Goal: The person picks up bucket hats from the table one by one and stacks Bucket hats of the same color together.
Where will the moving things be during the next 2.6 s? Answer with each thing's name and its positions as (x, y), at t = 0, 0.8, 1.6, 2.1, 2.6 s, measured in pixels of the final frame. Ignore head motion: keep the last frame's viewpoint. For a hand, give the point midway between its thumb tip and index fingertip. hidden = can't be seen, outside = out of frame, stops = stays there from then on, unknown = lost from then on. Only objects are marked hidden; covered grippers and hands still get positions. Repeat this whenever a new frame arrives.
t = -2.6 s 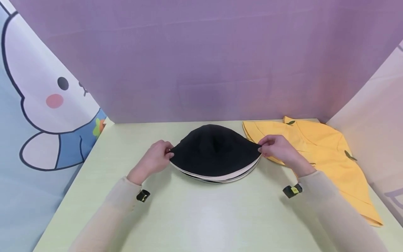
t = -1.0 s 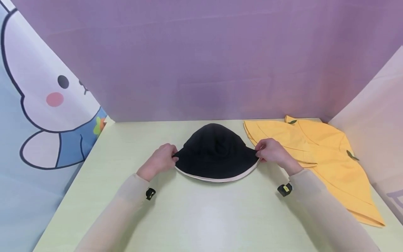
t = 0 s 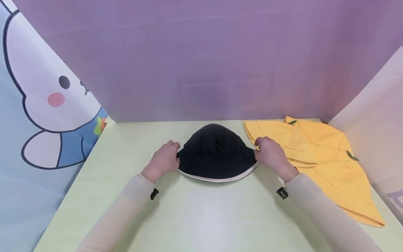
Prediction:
left hand: (177, 154) (201, 159) (223, 167) (219, 166) unknown
right hand: (254, 150) (237, 158) (236, 159) (240, 150) unknown

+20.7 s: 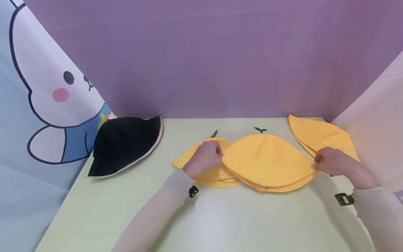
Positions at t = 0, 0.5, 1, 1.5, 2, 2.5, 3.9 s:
yellow bucket hat with sprout: (268, 162) (244, 158) (222, 156) (215, 160) stops
left hand: (220, 155) (196, 151) (174, 152) (166, 158) (168, 162) stops
right hand: (315, 167) (288, 161) (266, 157) (256, 161) (254, 163) (253, 164) (305, 145)

